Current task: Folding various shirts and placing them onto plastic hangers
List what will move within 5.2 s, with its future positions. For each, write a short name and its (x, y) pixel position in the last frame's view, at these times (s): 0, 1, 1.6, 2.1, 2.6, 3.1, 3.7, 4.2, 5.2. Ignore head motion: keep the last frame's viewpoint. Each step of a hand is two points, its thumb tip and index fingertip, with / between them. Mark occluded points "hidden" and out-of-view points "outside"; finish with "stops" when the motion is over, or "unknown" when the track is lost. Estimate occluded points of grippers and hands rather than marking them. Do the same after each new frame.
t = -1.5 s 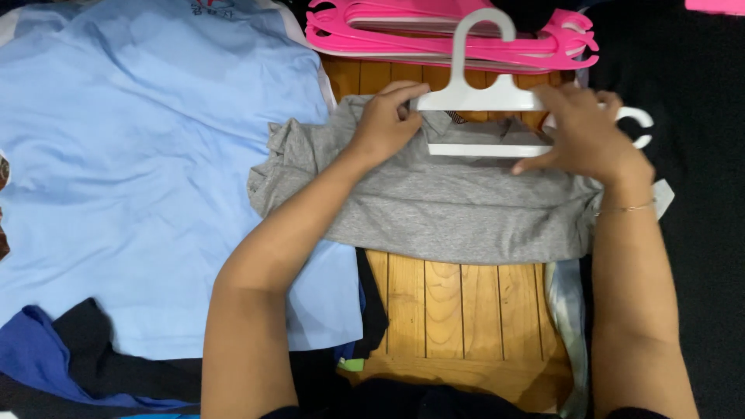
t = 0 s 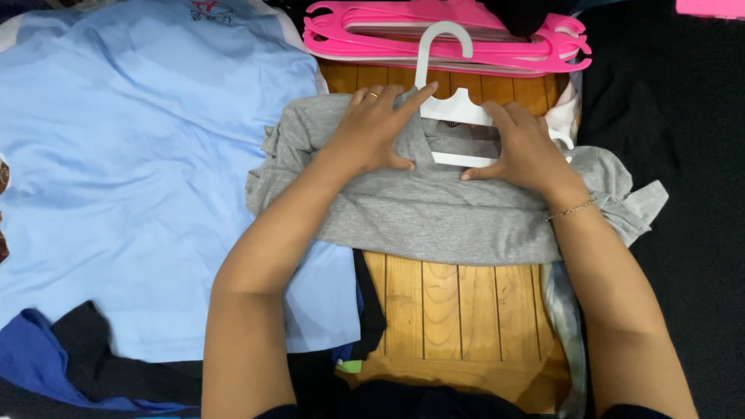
gray T-shirt: (448, 212) (423, 203) (429, 208) (439, 210) (430, 203) (436, 197) (438, 186) (440, 196) (440, 196)
white plastic hanger: (454, 109) (454, 102) (452, 101) (446, 110) (433, 80) (432, 91) (436, 103) (439, 119) (474, 103)
left hand: (407, 168)/(429, 85) (231, 120)/(231, 117) (316, 134)/(312, 54) (381, 169)/(396, 93) (380, 147)/(375, 67) (387, 135)/(374, 78) (375, 124)/(363, 99) (382, 133)/(375, 110) (387, 167)/(388, 83)
right hand: (464, 182)/(480, 106) (466, 173)/(485, 98) (469, 175)/(489, 98) (455, 177)/(474, 103) (448, 162)/(444, 141) (504, 167)/(532, 169) (559, 159)/(572, 149) (523, 157)/(526, 142) (507, 123)/(510, 106)

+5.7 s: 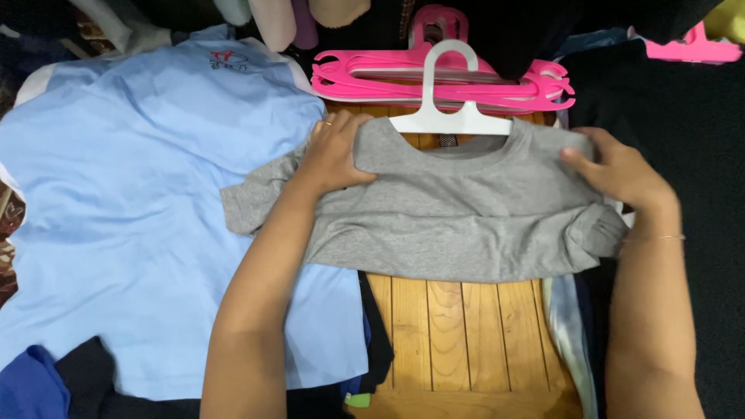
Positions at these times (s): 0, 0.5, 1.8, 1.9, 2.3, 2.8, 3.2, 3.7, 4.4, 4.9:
gray T-shirt: (448, 213) (440, 204) (663, 240) (685, 226) (669, 195) (691, 173) (672, 179) (689, 188) (664, 170) (670, 192)
white plastic hanger: (451, 121) (442, 116) outside outside outside outside outside (741, 56) hidden hidden
left hand: (373, 176)/(369, 117) (371, 173)/(361, 112) (652, 196)/(645, 134) (675, 175)/(671, 110) (663, 129)/(673, 61) (684, 98)/(668, 41) (671, 103)/(677, 55) (670, 103)/(673, 59) (647, 266)/(711, 265) (644, 259)/(665, 254)
right hand: (564, 158)/(579, 139) (526, 219)/(566, 201) outside outside outside outside outside outside outside outside

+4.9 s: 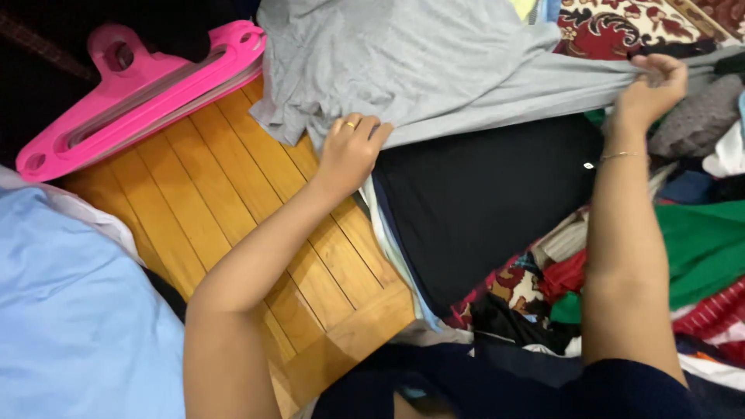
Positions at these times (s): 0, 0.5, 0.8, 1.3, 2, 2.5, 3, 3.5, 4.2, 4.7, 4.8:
gray T-shirt: (419, 64) (468, 115) (456, 128) (451, 134) (452, 141) (452, 141) (452, 141) (459, 139) (454, 126) (449, 118) (449, 118)
stack of assorted shirts on hangers: (477, 186) (477, 186) (477, 186) hidden hidden hidden hidden outside outside outside outside
left hand: (379, 137)/(388, 124) (469, 238)/(486, 236) (472, 260)/(476, 251) (475, 262)/(453, 263) (386, 66)/(387, 49) (339, 3)/outside (344, 16)/outside (364, 13)/outside outside outside outside
right hand: (643, 81)/(654, 60) (710, 117)/(725, 99) (666, 134)/(693, 125) (671, 126)/(683, 113) (431, 76)/(431, 50) (423, 68)/(426, 49) stops

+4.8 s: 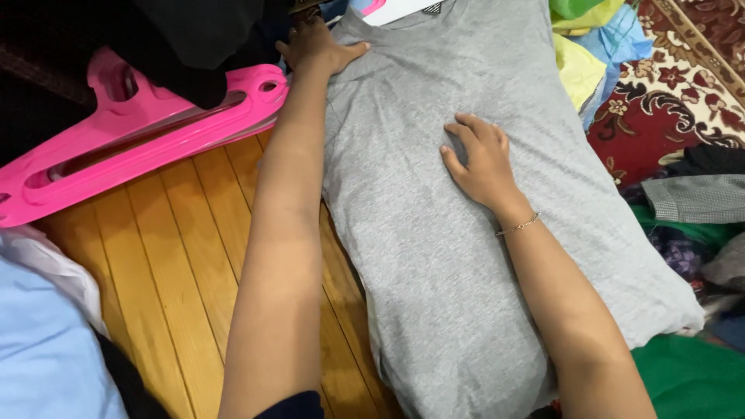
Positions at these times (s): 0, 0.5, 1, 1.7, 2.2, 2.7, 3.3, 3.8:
gray T-shirt: (466, 204) (466, 204) (466, 204) (471, 237) (463, 229) (465, 258) (473, 272) (476, 301)
white plastic hanger: (402, 8) (402, 8) (402, 8) (464, 85) (450, 48) (458, 109) (480, 158) (450, 208)
stack of assorted shirts on hangers: (363, 8) (363, 8) (363, 8) (445, 59) (438, 38) (451, 80) (462, 130) (465, 172)
left hand: (370, 47)/(316, 20) (363, 73)/(312, 22) (363, 72)/(307, 14) (359, 93)/(351, 70) (351, 80)/(336, 67) (354, 112)/(353, 101) (353, 151)/(351, 136) (336, 176)/(338, 161)
right hand: (443, 151)/(447, 129) (444, 153)/(447, 129) (444, 151)/(446, 130) (443, 153)/(447, 132) (505, 123)/(512, 107) (571, 120)/(599, 103) (567, 123)/(639, 109) (556, 112)/(618, 89)

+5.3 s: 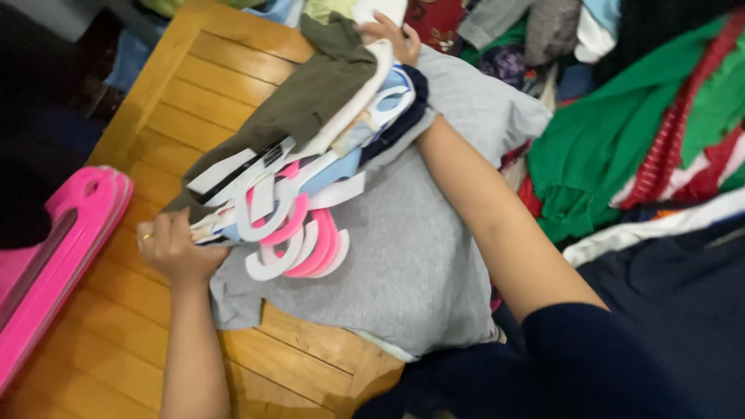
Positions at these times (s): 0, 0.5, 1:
gray T-shirt: (402, 244) (387, 251) (384, 260)
white plastic hanger: (320, 200) (284, 210) (315, 173)
stack of assorted shirts on hangers: (314, 157) (322, 159) (379, 151)
left hand: (225, 218)/(193, 212) (213, 197)/(188, 204) (276, 135)/(265, 132)
right hand: (398, 17)/outside (399, 80)/(396, 73) (493, 140)/(487, 115)

